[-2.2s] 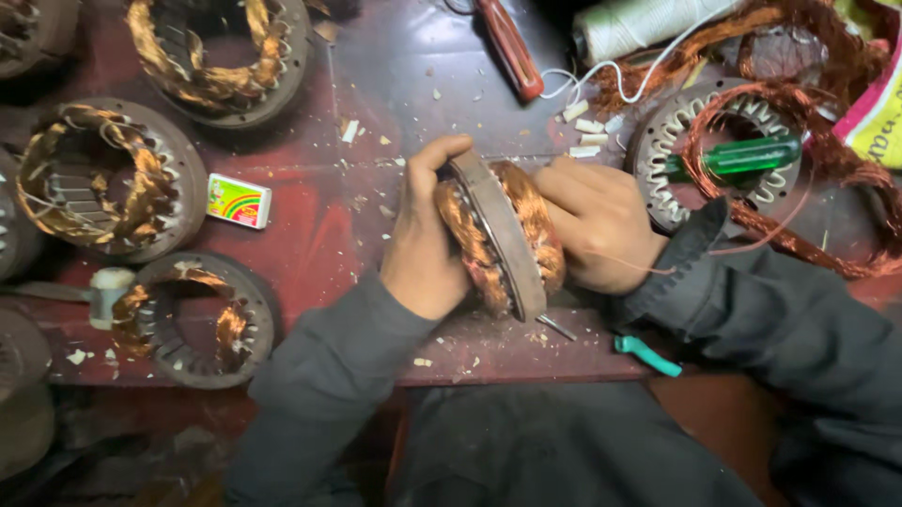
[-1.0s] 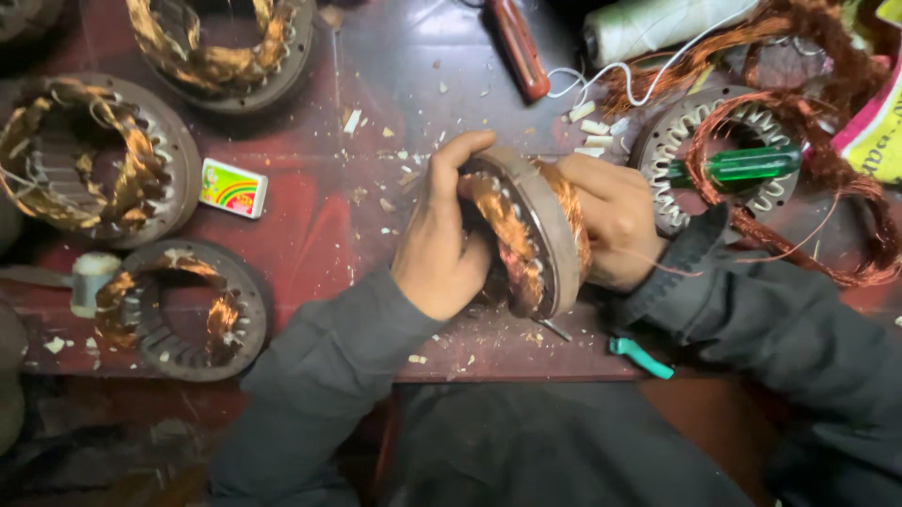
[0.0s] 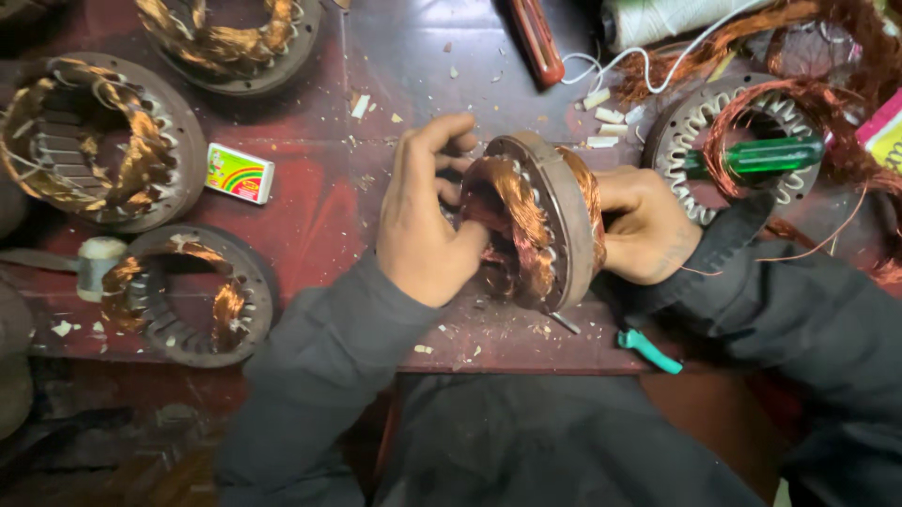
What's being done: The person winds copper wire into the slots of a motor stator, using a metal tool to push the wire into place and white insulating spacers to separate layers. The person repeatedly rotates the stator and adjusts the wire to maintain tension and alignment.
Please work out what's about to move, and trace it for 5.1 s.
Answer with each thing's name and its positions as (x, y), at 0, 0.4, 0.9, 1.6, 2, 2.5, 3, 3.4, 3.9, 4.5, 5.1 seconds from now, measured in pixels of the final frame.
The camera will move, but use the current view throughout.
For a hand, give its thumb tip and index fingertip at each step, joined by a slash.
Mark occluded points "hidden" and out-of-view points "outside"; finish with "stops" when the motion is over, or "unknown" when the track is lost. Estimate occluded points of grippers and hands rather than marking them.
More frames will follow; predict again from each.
motor stator with copper windings: (533, 223) (541, 223) (543, 200) (532, 215) (528, 223) (541, 217) (551, 214) (549, 211) (480, 251) (477, 235) (486, 244)
reddish copper wire coil: (493, 253) (485, 234) (472, 204) (433, 224) (433, 218) (421, 215) (412, 230) (403, 224) (458, 217) (520, 209) (522, 203)
left hand: (478, 210)/(464, 122) (464, 199)/(472, 153) (425, 222)/(425, 178) (468, 278)/(455, 215) (459, 268)/(441, 187) (420, 252)/(383, 205) (395, 249)/(373, 202) (378, 235)/(355, 205) (427, 223)/(437, 139) (485, 203)/(504, 145) (487, 212)/(503, 144)
right hand: (558, 253)/(543, 220) (574, 217)/(555, 188) (665, 217)/(556, 178) (607, 312)/(550, 190) (582, 311)/(550, 199) (601, 293)/(571, 180) (622, 287)/(569, 180) (617, 284)/(565, 172) (595, 314)/(513, 229) (512, 213)/(536, 186) (526, 236)/(527, 197)

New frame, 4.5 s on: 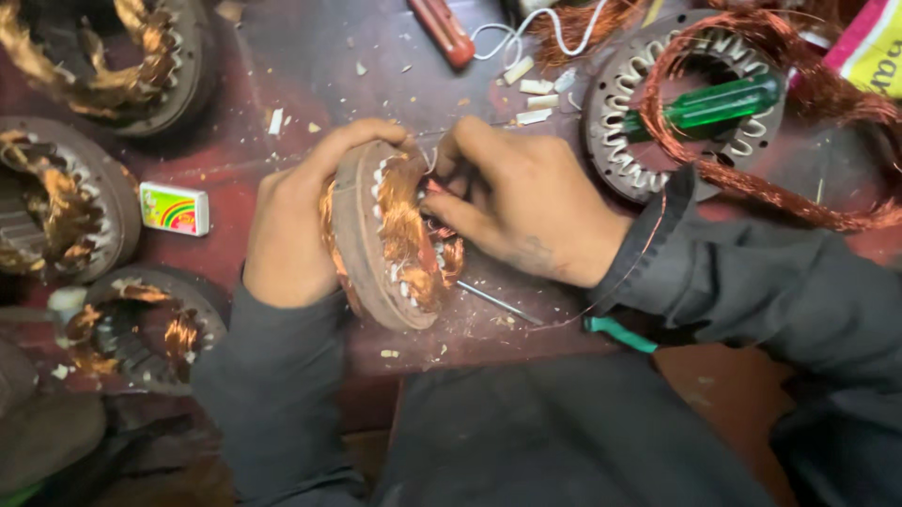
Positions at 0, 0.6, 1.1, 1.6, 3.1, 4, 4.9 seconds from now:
motor stator with copper windings: (389, 235) (398, 244) (393, 241) (410, 241) (417, 239) (458, 183) (474, 199)
reddish copper wire coil: (438, 194) (435, 188) (432, 183) hidden hidden (335, 238) (350, 232)
left hand: (394, 198)/(393, 131) (397, 207)/(387, 131) (393, 201)/(377, 123) (394, 201)/(374, 121) (398, 208)/(366, 117) (371, 216)/(290, 182) (431, 265)/(420, 233)
right hand: (431, 201)/(451, 165) (446, 223)/(432, 184) (462, 236)/(439, 205) (465, 221)/(440, 179) (472, 244)/(452, 209) (540, 222)/(516, 92) (533, 275)/(542, 128)

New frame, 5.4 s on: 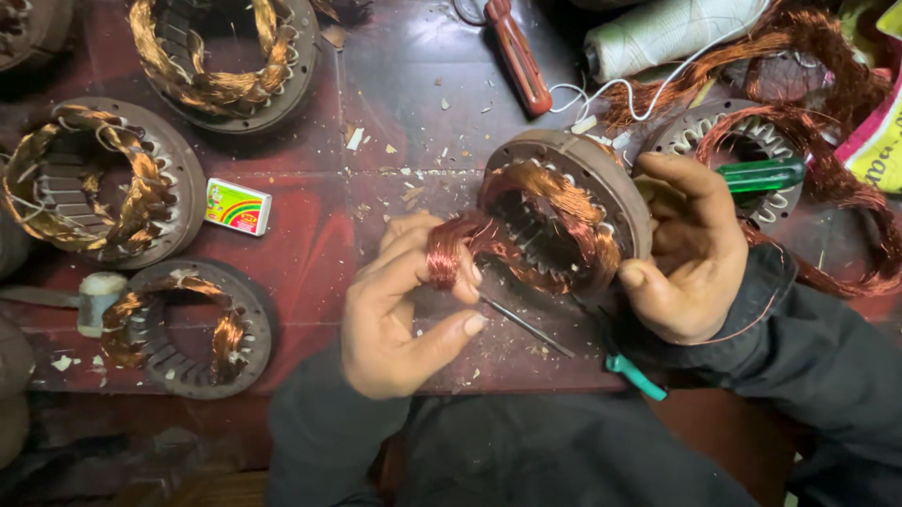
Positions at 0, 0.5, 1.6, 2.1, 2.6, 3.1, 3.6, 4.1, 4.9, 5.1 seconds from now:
motor stator with copper windings: (564, 211) (562, 212) (557, 220) (561, 222) (559, 211) (558, 226) (557, 210) (544, 222) (580, 217) (577, 216)
reddish copper wire coil: (459, 246) (463, 250) (475, 260) (472, 263) (385, 275) (397, 298) (434, 281) (406, 293) (473, 251) (460, 250)
left hand: (474, 316)/(460, 301) (464, 271)/(437, 191) (448, 241)/(455, 221) (473, 310)/(468, 229) (283, 333)/(310, 296) (388, 331)/(323, 260) (396, 307)/(398, 260) (330, 294)/(340, 269) (462, 258)/(450, 220) (448, 242)/(440, 209)
right hand: (627, 272)/(654, 169) (617, 265)/(637, 172) (608, 280)/(622, 189) (611, 289)/(631, 196) (611, 271)/(634, 182) (583, 300)/(618, 203) (582, 285)/(623, 189) (580, 302)/(618, 206) (637, 277)/(670, 191) (634, 273)/(668, 185)

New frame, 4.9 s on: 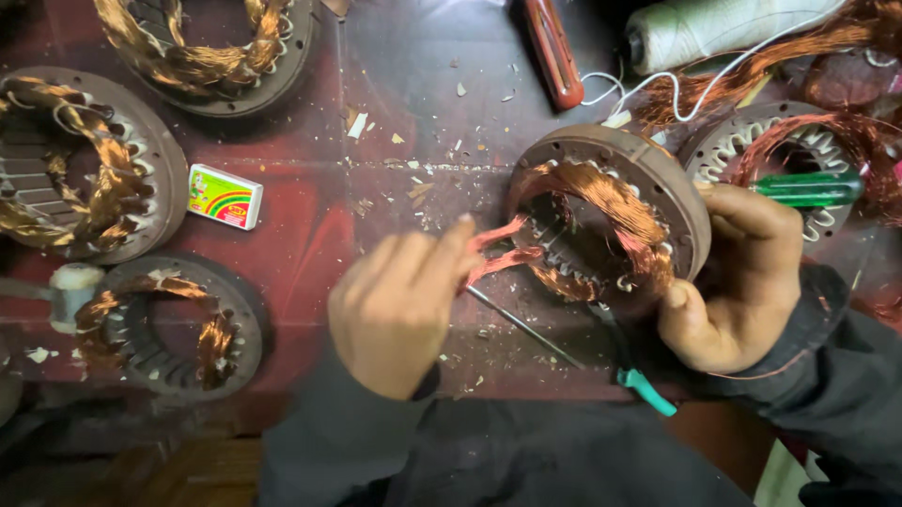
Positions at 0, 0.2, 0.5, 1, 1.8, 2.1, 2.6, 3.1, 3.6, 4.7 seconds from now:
motor stator with copper windings: (607, 217) (604, 215) (599, 214) (572, 227) (561, 244) (559, 242) (559, 243) (555, 252) (527, 250) (521, 249)
reddish copper wire coil: (486, 253) (472, 250) (480, 242) (398, 267) (401, 289) (407, 293) (395, 296) (321, 214) stops
left hand: (473, 257)/(461, 216) (458, 238)/(450, 202) (464, 284)/(465, 260) (486, 288)/(505, 242) (440, 338)/(456, 272) (393, 370)/(414, 309) (380, 351)/(370, 305) (513, 253)/(553, 142) (525, 195)/(532, 147) (510, 194)/(539, 134)
right hand: (667, 291)/(715, 196) (664, 285)/(714, 188) (655, 293)/(701, 196) (610, 314)/(663, 228) (561, 351)/(642, 219) (558, 345)/(630, 214) (560, 345)/(635, 214) (576, 406)/(592, 262) (625, 249)/(622, 204) (651, 432)/(610, 432)

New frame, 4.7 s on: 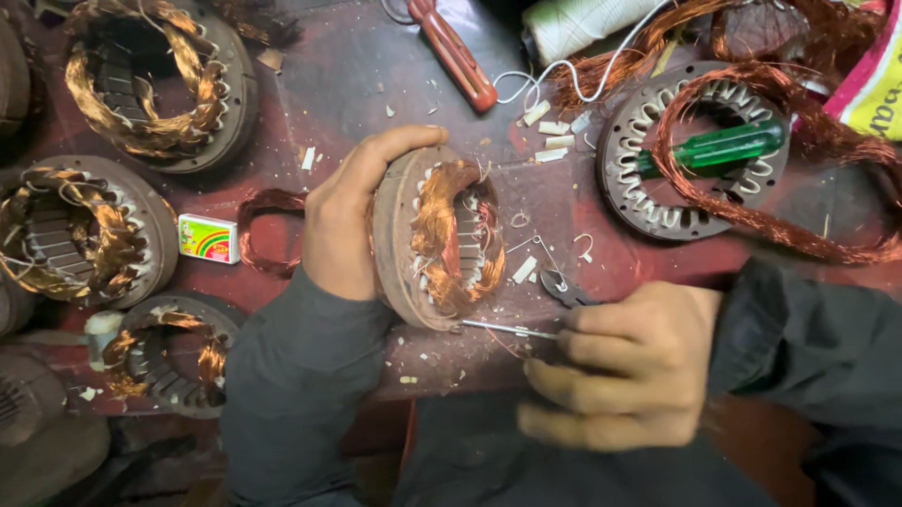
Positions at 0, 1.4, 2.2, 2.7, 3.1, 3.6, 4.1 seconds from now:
motor stator with copper windings: (437, 237) (432, 241) (476, 229) (446, 210) (461, 205) (466, 208) (446, 208)
left hand: (421, 189)/(427, 131) (416, 184)/(443, 131) (470, 176)/(509, 133) (358, 143)/(365, 88) (468, 230)/(420, 144) (477, 237)/(442, 153) (467, 219)/(437, 149)
right hand: (579, 391)/(534, 394) (525, 285)/(489, 238) (547, 248)/(555, 233) (488, 271)/(516, 234) (524, 270)/(505, 238) (517, 273)/(510, 237) (529, 264)/(531, 241)

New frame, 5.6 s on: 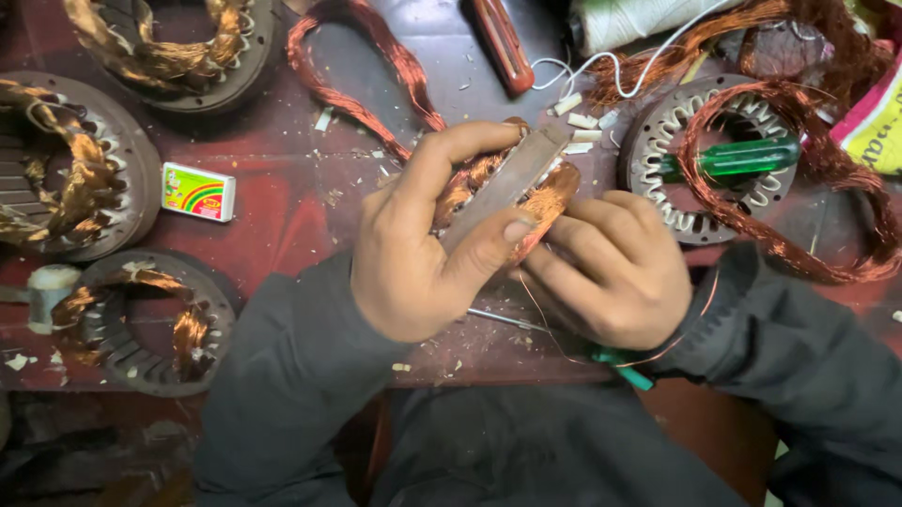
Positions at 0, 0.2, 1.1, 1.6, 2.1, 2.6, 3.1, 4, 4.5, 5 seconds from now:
motor stator with copper windings: (505, 194) (513, 197) (491, 189) (502, 192) (537, 203) (518, 199) (514, 190) (483, 184) (485, 186) (495, 188)
left hand: (525, 218)/(496, 137) (531, 228)/(502, 146) (493, 184)/(474, 116) (493, 189)/(483, 125) (561, 225)/(541, 146) (533, 204)/(504, 127) (511, 200)/(490, 110) (485, 201)/(432, 79) (484, 203)/(443, 102) (495, 207)/(433, 104)
right hand: (536, 267)/(528, 236) (544, 272)/(531, 241) (511, 341)/(559, 316) (507, 275)/(532, 230) (538, 261)/(544, 243) (536, 295)/(544, 242) (781, 234)/(736, 138) (548, 296)/(535, 267) (536, 266)/(527, 212) (571, 258)/(540, 224)

